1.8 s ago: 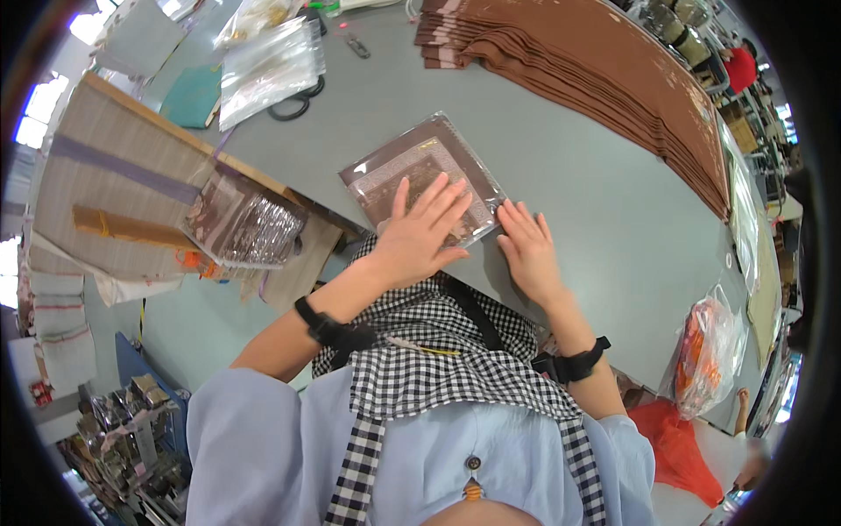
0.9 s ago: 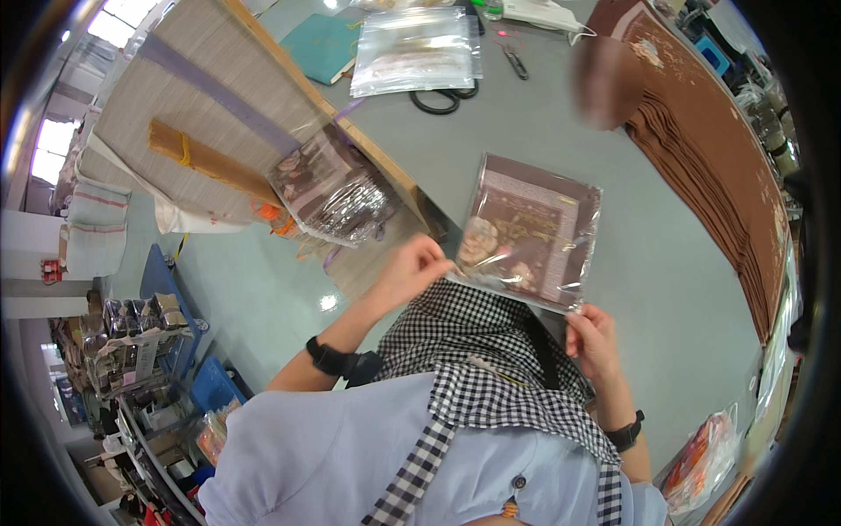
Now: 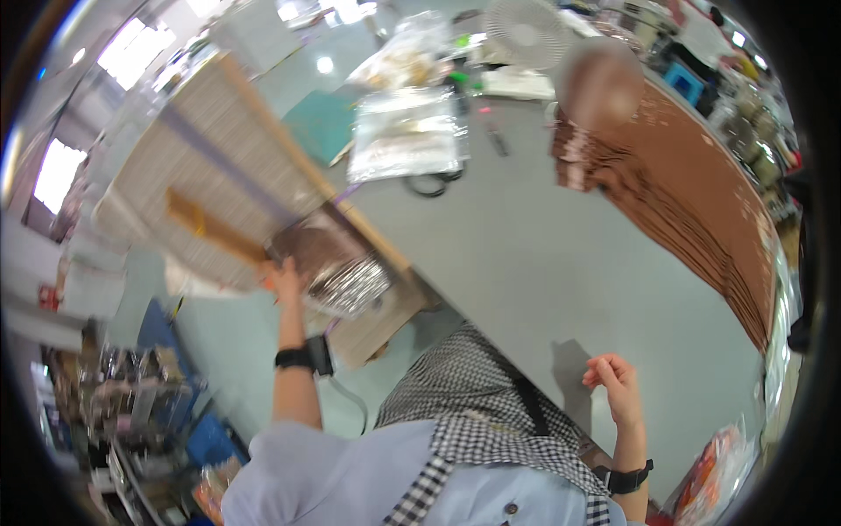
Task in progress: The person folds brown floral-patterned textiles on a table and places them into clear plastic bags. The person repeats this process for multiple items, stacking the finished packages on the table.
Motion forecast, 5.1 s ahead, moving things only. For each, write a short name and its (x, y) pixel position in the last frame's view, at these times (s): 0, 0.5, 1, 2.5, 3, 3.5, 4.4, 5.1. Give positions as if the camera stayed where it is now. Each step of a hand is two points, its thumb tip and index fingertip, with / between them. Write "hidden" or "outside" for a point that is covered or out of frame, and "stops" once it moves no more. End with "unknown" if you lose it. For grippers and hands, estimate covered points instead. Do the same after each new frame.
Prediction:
brown floral scarf: (696, 171) (692, 167) (698, 175) (623, 256) (706, 139) (585, 325) (575, 328) (565, 318)
left hand: (288, 255)/(278, 252) (576, 136)/(574, 134) (586, 84)/(587, 83) outside outside (430, 318)/(448, 304) (444, 263)/(453, 253) (591, 427)/(623, 396)
right hand: (600, 359)/(590, 365) (676, 318)/(669, 322) (664, 312)/(658, 314) unknown

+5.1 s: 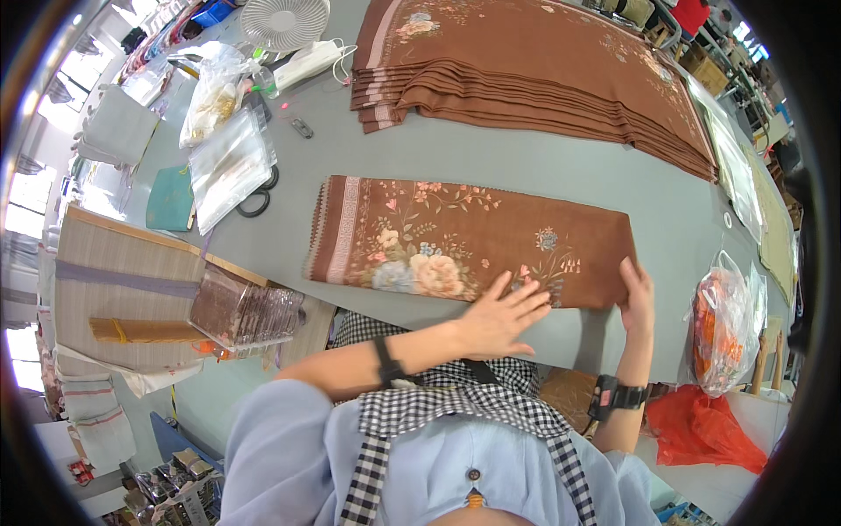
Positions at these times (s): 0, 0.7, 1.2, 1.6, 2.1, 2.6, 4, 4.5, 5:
brown floral scarf: (473, 243) (439, 245) (484, 234) (484, 258) (477, 282) (527, 254) (488, 284) (494, 294) (449, 272)
clear plastic bag: hidden hidden hidden (230, 167) (230, 167) (232, 165) (421, 201) (424, 209) (406, 220)
left hand: (525, 345)/(544, 300) (344, 267)/(335, 253) (533, 263)/(534, 226) (473, 288)/(467, 231) (418, 272)/(433, 266) (239, 207)/(238, 190) (386, 265)/(387, 257) (396, 277)/(401, 247) (406, 288)/(431, 260)
right hand: (625, 260)/(625, 251) (481, 239)/(502, 204) (531, 265)/(525, 257) (537, 260)/(543, 242) (436, 275)/(443, 229) (507, 240)/(498, 212) (434, 272)/(423, 252) (437, 275)/(436, 252) (389, 271)/(386, 230)

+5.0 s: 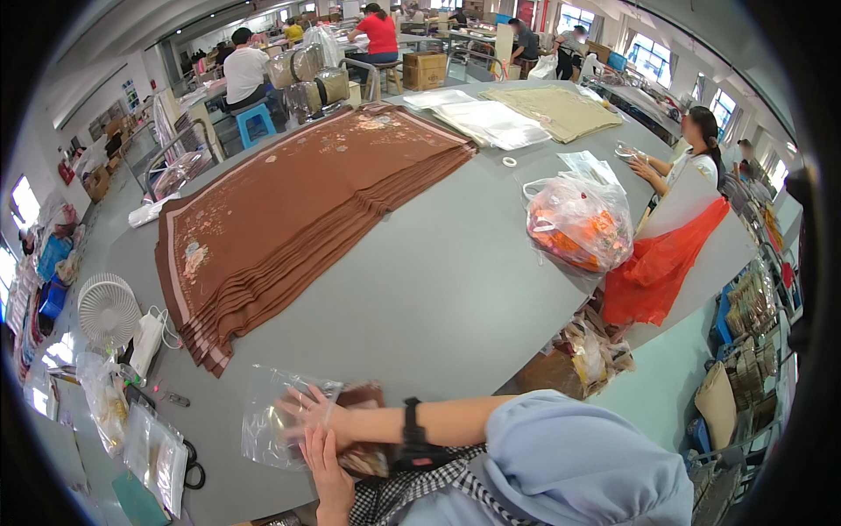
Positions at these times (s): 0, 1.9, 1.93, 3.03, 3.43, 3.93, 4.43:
brown floral scarf: (352, 423) (302, 447) (306, 446) (308, 437) (305, 431) (316, 484) outside
clear plastic bag: (289, 418) (300, 447) (304, 446) (308, 437) (305, 431) (316, 484) outside
left hand: (333, 460)/(327, 430) (315, 428)/(289, 403) (321, 427)/(293, 403) (327, 489)/(328, 486) (362, 471)/(372, 476) (316, 521)/(313, 509) outside
right hand: (314, 458)/(287, 433) (357, 468)/(317, 433) (363, 470)/(320, 431) (373, 429)/(360, 421) (365, 460)/(375, 463) (351, 426)/(346, 422) (290, 497)/(249, 479)

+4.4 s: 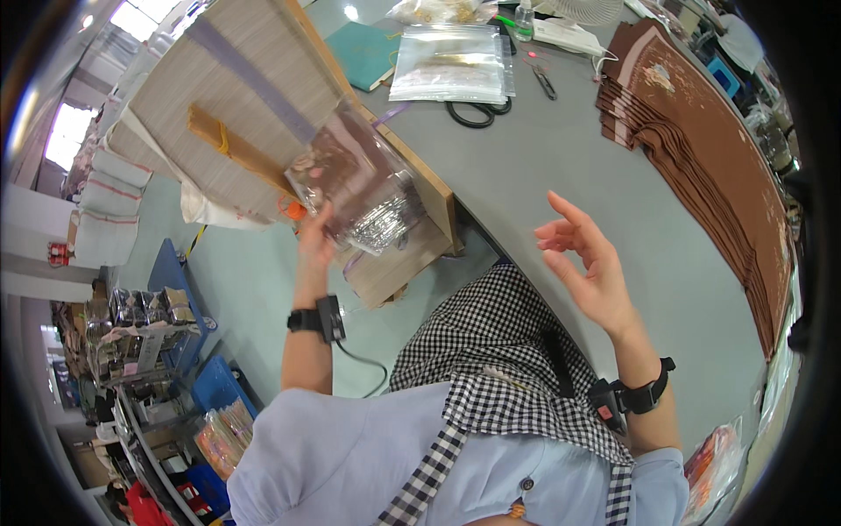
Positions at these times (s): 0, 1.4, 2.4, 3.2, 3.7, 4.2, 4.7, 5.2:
brown floral scarf: (729, 151) (753, 162) (689, 239) (677, 242) (670, 244) (773, 137) (645, 299) (621, 271)
left hand: (329, 208)/(329, 198) (620, 51)/(620, 49) (292, 74)/(305, 74) (645, 348)/(647, 337) outside unknown
right hand: (549, 260)/(556, 205) (660, 299)/(657, 288) (607, 247)/(632, 203) unknown

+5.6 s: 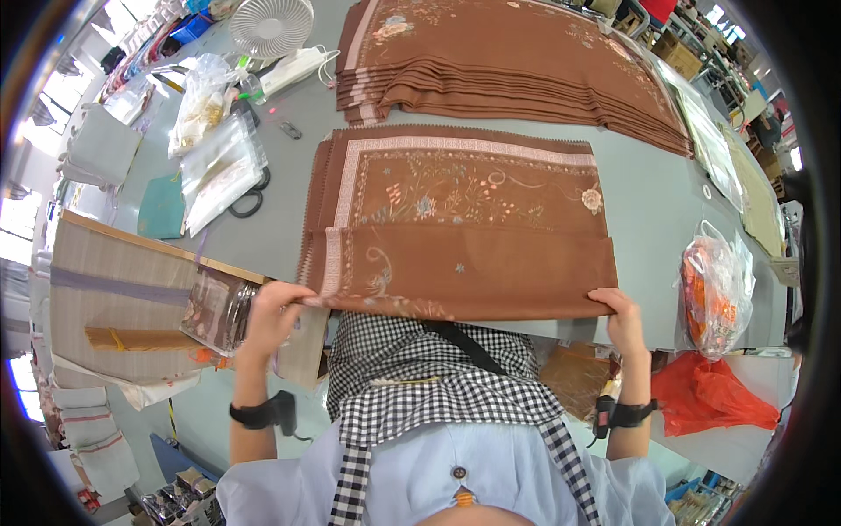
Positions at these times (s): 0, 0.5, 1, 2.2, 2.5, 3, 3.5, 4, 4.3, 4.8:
brown floral scarf: (457, 226) (461, 226) (466, 223) (464, 228) (470, 233) (477, 257) (517, 227) (507, 238) (498, 266) (496, 267)
clear plastic bag: hidden hidden hidden hidden (219, 172) (219, 172) (223, 169) (317, 175) (427, 202) (426, 200)
left hand: (305, 307)/(309, 284) (318, 180)/(319, 168) (535, 311)/(540, 266) (505, 232)/(508, 198) (468, 256)/(456, 208) (420, 262)/(433, 244) (224, 203)/(227, 193) (337, 200)/(331, 201) (448, 274)/(443, 268) (447, 270)/(444, 266)
right hand: (609, 310)/(595, 295) (598, 191)/(599, 186) (597, 199)/(588, 179) (518, 246)/(518, 231) (531, 231)/(532, 214) (428, 268)/(428, 220) (495, 211)/(492, 188) (475, 216)/(473, 193) (464, 248)/(460, 227) (460, 249)/(457, 227)

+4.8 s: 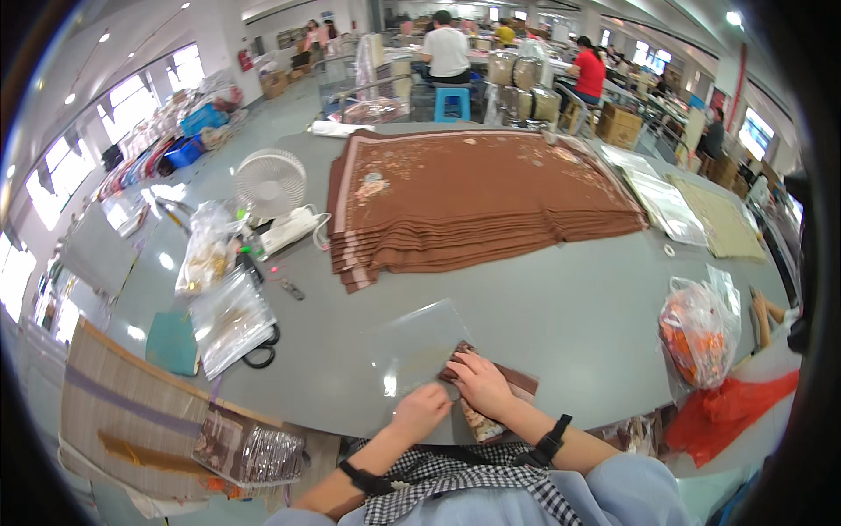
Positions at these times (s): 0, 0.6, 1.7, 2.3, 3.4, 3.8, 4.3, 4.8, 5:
brown floral scarf: (490, 392) (453, 419) (412, 375) (409, 389) (382, 373) (384, 378) stops
clear plastic bag: (420, 348) (413, 338) (377, 355) (392, 382) (379, 375) (383, 381) (383, 377) (383, 387) (383, 385)
left hand: (447, 403)/(444, 400) (387, 380)/(383, 371) (414, 412)/(423, 380) (471, 452)/(458, 416) (430, 400)/(411, 366) (417, 394)/(409, 364) (441, 408)/(428, 371) (393, 438)/(403, 452) (402, 436)/(410, 449)
right hand: (456, 384)/(451, 366) (420, 415)/(408, 405) (453, 419)/(424, 410) (445, 420)/(422, 415) (454, 420)/(442, 407) (451, 411)/(435, 385) (464, 404)/(454, 383) (424, 441)/(416, 437) (418, 443)/(414, 441)

